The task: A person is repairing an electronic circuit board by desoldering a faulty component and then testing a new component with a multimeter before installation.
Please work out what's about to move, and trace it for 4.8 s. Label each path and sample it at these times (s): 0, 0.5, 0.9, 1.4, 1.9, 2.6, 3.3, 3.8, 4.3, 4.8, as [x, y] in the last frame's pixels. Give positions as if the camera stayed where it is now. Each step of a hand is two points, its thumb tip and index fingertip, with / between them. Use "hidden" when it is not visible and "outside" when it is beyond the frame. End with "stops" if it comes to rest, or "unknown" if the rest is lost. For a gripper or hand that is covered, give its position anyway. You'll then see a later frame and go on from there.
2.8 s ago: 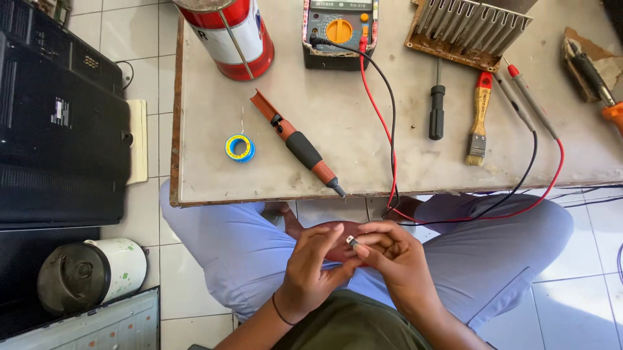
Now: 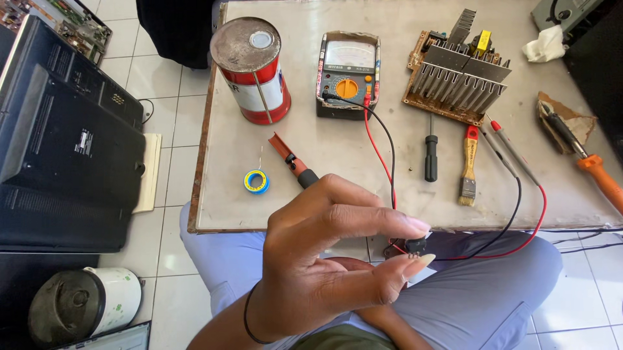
small black transistor: [416, 246] [419, 250] [422, 258] hidden hidden [476, 293] [457, 281] [456, 289] [451, 301] [446, 304]
left hand: [420, 255]/[411, 227] [428, 259]/[416, 232] [426, 271]/[419, 238] [470, 289]/[473, 283] [434, 309]/[451, 287] [458, 302]/[404, 264] [450, 301]/[376, 219] [451, 303]/[395, 275] [454, 303]/[443, 285] [416, 312]/[408, 292]

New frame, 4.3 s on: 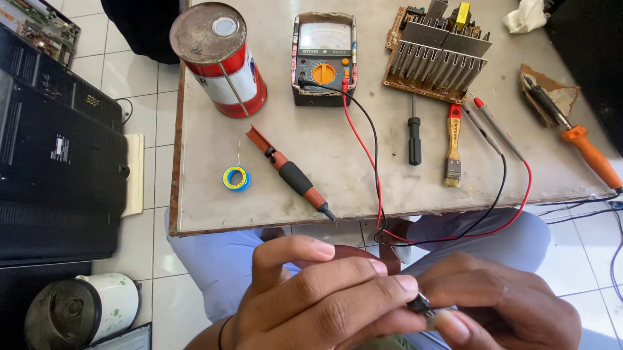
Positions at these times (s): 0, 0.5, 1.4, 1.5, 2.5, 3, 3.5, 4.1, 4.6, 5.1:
small black transistor: [420, 303] [419, 303] [404, 299] [402, 299] [443, 310] [442, 312] [350, 171] [332, 164] stops
analog multimeter with orange dial: [324, 57] [324, 57] [324, 57] [324, 57] [324, 57] [324, 57] [324, 57] [324, 57] [316, 47] [316, 61]
left hand: [424, 304]/[410, 288] [378, 322]/[375, 295] [401, 281]/[376, 282] [391, 274]/[372, 276] [435, 313]/[430, 290] [445, 314]/[434, 288] [327, 180]/[317, 153] [301, 123]/[301, 107] [303, 91]/[303, 92] [310, 101]/[299, 92]
right hand: [442, 319]/[422, 303] [438, 309]/[427, 306] [407, 306]/[401, 312] [415, 311]/[399, 313] [470, 313]/[444, 328] [462, 324]/[435, 327] [358, 176]/[361, 188] [359, 120]/[373, 133] [341, 76]/[351, 80] [341, 98]/[357, 96]

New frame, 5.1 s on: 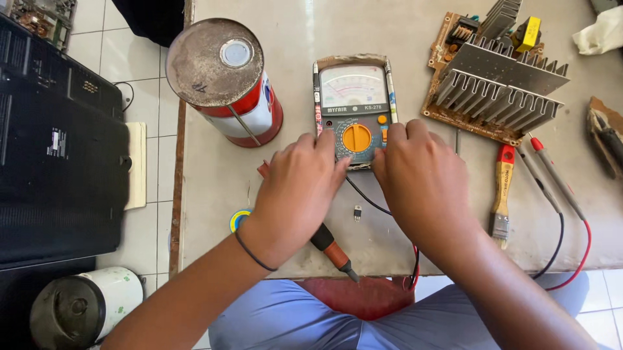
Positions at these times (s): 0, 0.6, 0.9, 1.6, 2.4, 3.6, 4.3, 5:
analog multimeter with orange dial: [354, 113] [358, 114] [362, 128] [515, 156] [541, 183] [514, 166] [515, 169] [511, 163]
left hand: [342, 156]/[328, 143] [338, 145]/[334, 151] [349, 159]/[312, 113] [473, 198]/[451, 120] [483, 216]/[451, 141] [462, 219]/[441, 142] [464, 227]/[441, 145] [458, 220]/[444, 140]
right hand: [379, 152]/[399, 150] [387, 152]/[394, 150] [392, 130]/[414, 132] [493, 179]/[518, 169] [523, 201]/[513, 194] [488, 194]/[482, 197] [526, 172]/[524, 190] [488, 197]/[490, 194]

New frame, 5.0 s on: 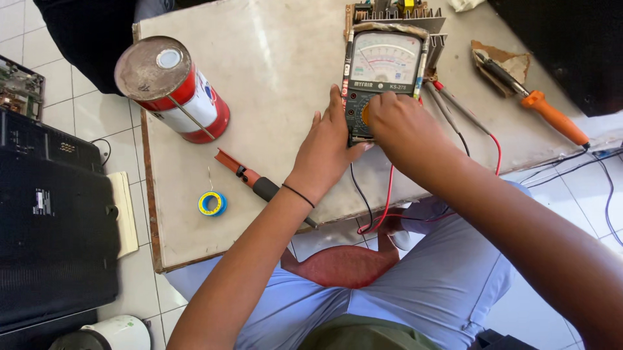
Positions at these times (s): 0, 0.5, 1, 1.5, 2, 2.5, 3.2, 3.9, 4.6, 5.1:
analog multimeter with orange dial: [383, 87] [394, 75] stops
red-tipped multimeter probe: [461, 107] [461, 107] [490, 85] [535, 120] [459, 228] [444, 190] [339, 170] [361, 174] [376, 190] [373, 196]
black-tipped multimeter probe: [445, 110] [445, 110] [456, 107] [490, 132] [361, 251] [299, 197] [290, 204] [287, 190] [321, 253] [305, 236]
orange and black desoldering pump: [264, 187] [264, 187] [264, 187] [264, 187] [264, 187] [264, 187] [264, 187] [277, 156] [277, 142] [277, 142]
left hand: [367, 145]/[334, 85] [405, 141]/[355, 84] [407, 137]/[365, 85] [421, 181]/[412, 146] [380, 213]/[372, 181] [312, 170]/[303, 137] [308, 178]/[303, 146] [309, 152]/[327, 133] [331, 214]/[335, 182] [319, 202]/[310, 184]
right hand: [384, 122]/[385, 119] [437, 103]/[464, 99] [451, 127]/[472, 126] [491, 156]/[502, 157] [476, 261]/[442, 257] [416, 221]/[429, 213] [337, 184]/[332, 178] [371, 175]/[359, 154] [363, 175]/[365, 166] [346, 177]/[343, 170]

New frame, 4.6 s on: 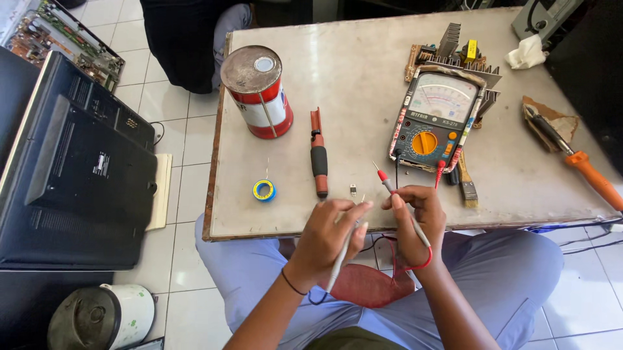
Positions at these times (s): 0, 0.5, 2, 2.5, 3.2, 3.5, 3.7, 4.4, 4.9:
red-tipped multimeter probe: [403, 208] [399, 215] [398, 225] stops
black-tipped multimeter probe: [343, 256] [331, 239] stops
left hand: [357, 225]/[366, 199] [348, 213]/[343, 196] [348, 215]/[352, 203] stops
right hand: [392, 199]/[395, 191] [376, 197]/[375, 190] [370, 210]/[375, 209] stops

